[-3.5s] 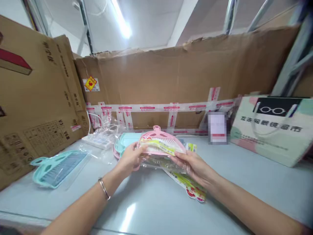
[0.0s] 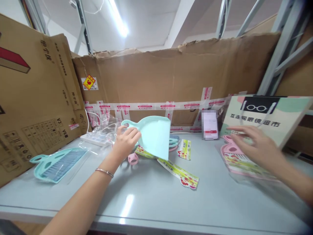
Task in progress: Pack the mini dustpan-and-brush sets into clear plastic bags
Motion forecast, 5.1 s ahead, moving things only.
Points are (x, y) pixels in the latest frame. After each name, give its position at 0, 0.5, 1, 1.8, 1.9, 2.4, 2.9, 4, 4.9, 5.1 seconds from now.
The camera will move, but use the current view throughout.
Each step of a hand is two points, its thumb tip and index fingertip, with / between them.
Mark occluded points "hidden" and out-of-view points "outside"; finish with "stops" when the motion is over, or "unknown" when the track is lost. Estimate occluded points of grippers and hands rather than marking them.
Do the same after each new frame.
teal mini dustpan: (154, 136) (161, 135) (138, 127) (141, 127) (144, 131) (163, 147) (163, 148) (161, 147) (149, 136) (149, 135)
teal mini brush with blue bristles: (174, 140) (174, 140) (174, 140) (192, 120) (187, 127) (163, 145) (166, 146) (161, 145) (149, 134) (149, 134)
left hand: (135, 136)/(140, 140) (134, 131)/(135, 125) (128, 133)/(126, 128) (129, 133)/(130, 131) (132, 136)/(132, 130) (149, 139)/(154, 134) (153, 143)/(156, 136) (151, 142)/(153, 136) (137, 133)/(137, 132) (136, 133)/(135, 132)
right hand: (230, 136)/(226, 130) (175, 135)/(171, 133) (176, 136)/(174, 133) (199, 114)/(204, 116) (194, 119)/(197, 121) (167, 129)/(167, 130) (168, 128)/(176, 114) (160, 129)/(161, 132) (180, 150)/(185, 150) (170, 164)/(174, 157)

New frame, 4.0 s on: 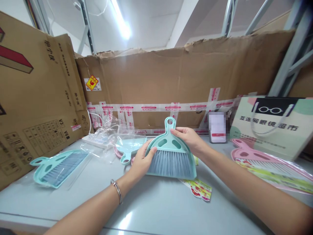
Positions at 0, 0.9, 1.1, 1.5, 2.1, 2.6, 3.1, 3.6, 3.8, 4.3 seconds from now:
teal mini dustpan: (170, 152) (155, 139) (155, 138) (154, 138) (160, 139) (155, 137) (167, 142) (180, 132) (176, 135) (171, 140)
teal mini brush with blue bristles: (171, 151) (156, 138) (156, 137) (155, 136) (161, 136) (156, 134) (165, 137) (180, 127) (176, 131) (170, 136)
green-yellow printed label card: (197, 188) (197, 188) (197, 188) (200, 180) (162, 149) (160, 146) (170, 150) (184, 138) (181, 142) (176, 146)
clear plastic bag: hidden hidden hidden hidden hidden hidden (117, 139) (121, 137) (119, 139) (125, 140)
left hand: (157, 146)/(160, 139) (142, 136)/(141, 134) (141, 136)/(139, 134) (141, 136)/(140, 133) (141, 137)/(146, 136) (149, 141)/(142, 134) (159, 145)/(152, 134) (134, 144)/(129, 139) (131, 141)/(125, 138) (136, 147)/(132, 145)
right hand: (167, 132)/(168, 135) (187, 154)/(192, 155) (177, 170)/(181, 162) (188, 174)/(196, 168) (163, 148)/(167, 151) (166, 148)/(177, 154) (169, 149)/(168, 143) (179, 140)/(182, 135) (177, 143)/(178, 137) (173, 147)/(173, 139)

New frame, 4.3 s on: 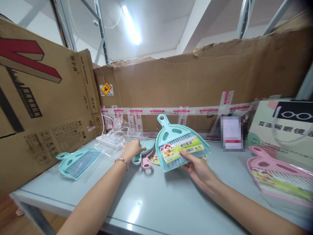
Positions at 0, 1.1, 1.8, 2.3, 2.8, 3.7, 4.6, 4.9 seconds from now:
teal mini dustpan: (178, 144) (176, 147) (182, 142) (181, 141) (173, 140) (170, 138) (171, 134) (174, 136)
teal mini brush with blue bristles: (176, 139) (174, 142) (180, 138) (179, 137) (172, 137) (170, 136) (171, 132) (174, 134)
green-yellow printed label card: (181, 149) (179, 150) (184, 147) (185, 146) (174, 148) (170, 142) (172, 140) (173, 144)
clear plastic bag: (134, 141) (162, 127) (173, 128) (175, 134) (171, 136) (170, 141) (171, 137) (173, 138)
left hand: (144, 148)/(140, 146) (155, 138)/(159, 141) (166, 146)/(171, 143) (176, 150)/(171, 141) (167, 147)/(162, 138) (162, 145)/(158, 148) (158, 139)/(156, 142) (159, 145)/(153, 133)
right hand: (179, 150)/(180, 143) (177, 152)/(177, 148) (180, 148)/(181, 142) (181, 148)/(183, 142) (188, 142)/(194, 143) (185, 148)/(185, 146) (184, 154)/(183, 137) (186, 145)/(189, 142)

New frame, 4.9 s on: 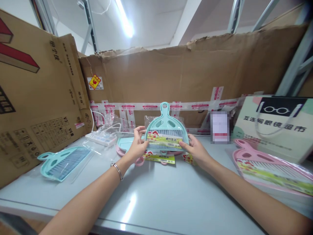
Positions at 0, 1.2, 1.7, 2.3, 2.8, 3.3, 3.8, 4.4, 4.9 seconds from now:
teal mini dustpan: (166, 132) hidden hidden (261, 167) stops
teal mini brush with blue bristles: (166, 129) hidden hidden (257, 161) stops
green-yellow printed label card: (165, 140) hidden hidden (264, 174) stops
clear plastic bag: (165, 134) hidden hidden (264, 170) stops
teal mini dustpan: (126, 143) (127, 143) (129, 143) (151, 131) (169, 156) (162, 142) (148, 128) (148, 129) (144, 127)
teal mini brush with blue bristles: hidden (171, 144) (171, 144) (171, 144) (171, 144) (171, 144) (171, 144) (163, 146) (183, 129)
left hand: (151, 141)/(145, 129) (146, 142)/(147, 139) (138, 153)/(139, 151) (135, 135)/(141, 136) (151, 144)/(151, 151) (151, 136)/(152, 133) (136, 127)/(137, 127) (137, 129)/(138, 128) (134, 128)/(135, 129)

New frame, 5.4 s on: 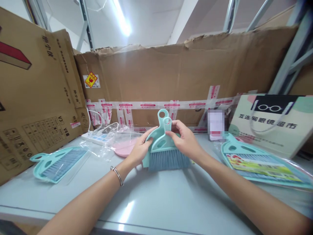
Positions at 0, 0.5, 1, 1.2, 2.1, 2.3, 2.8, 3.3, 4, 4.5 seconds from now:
teal mini dustpan: (159, 139) (169, 150) (169, 151) (170, 151) (167, 159) (169, 150) (149, 127) (153, 131) (159, 139) (159, 139)
teal mini brush with blue bristles: (168, 148) (169, 149) (169, 149) (170, 150) (166, 156) (168, 148) (147, 125) (151, 128) (158, 135) (159, 135)
green-yellow printed label card: (158, 158) (158, 158) (158, 158) (158, 158) (158, 158) (158, 158) (158, 158) (157, 158) (160, 144) (160, 144)
left hand: (153, 138)/(157, 127) (161, 142)/(162, 135) (160, 142)/(162, 136) (160, 143)/(162, 138) (160, 139)/(164, 141) (156, 136)/(161, 138) (130, 122)/(136, 124) (134, 125)/(140, 129) (145, 128)/(156, 134) (154, 136)/(151, 134)
right hand: (166, 131)/(166, 128) (168, 127)/(174, 123) (166, 132)/(165, 134) (166, 133)/(165, 134) (161, 136)/(164, 138) (166, 129)/(167, 130) (171, 142)/(178, 147) (170, 158)/(171, 157) (169, 140)/(169, 141) (172, 137)/(175, 132)

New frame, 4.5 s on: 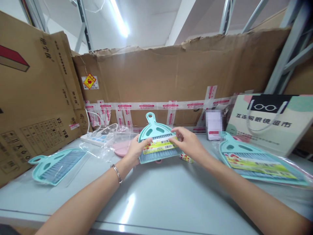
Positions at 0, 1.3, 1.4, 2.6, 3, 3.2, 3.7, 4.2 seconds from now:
teal mini dustpan: (157, 139) (160, 142) (160, 142) (160, 141) (163, 135) (163, 134) (159, 139) (158, 135)
green-yellow printed label card: (158, 144) (162, 144) (162, 144) (163, 142) (166, 138) (166, 138) (159, 141) (159, 135)
clear plastic bag: (113, 141) (115, 141) (115, 141) (148, 122) (155, 122) (157, 124) (156, 134) (158, 134)
left hand: (153, 137)/(150, 135) (127, 143)/(125, 142) (127, 143)/(125, 142) (148, 135)/(148, 137) (147, 131)/(145, 125) (153, 133)/(149, 127) (154, 139)/(151, 137) (151, 142)/(148, 136)
right hand: (171, 137)/(174, 132) (164, 144)/(164, 141) (164, 144)/(164, 141) (163, 143)/(164, 141) (166, 140)/(166, 137) (167, 138)/(168, 135) (168, 137)/(168, 138) (170, 139)/(168, 136)

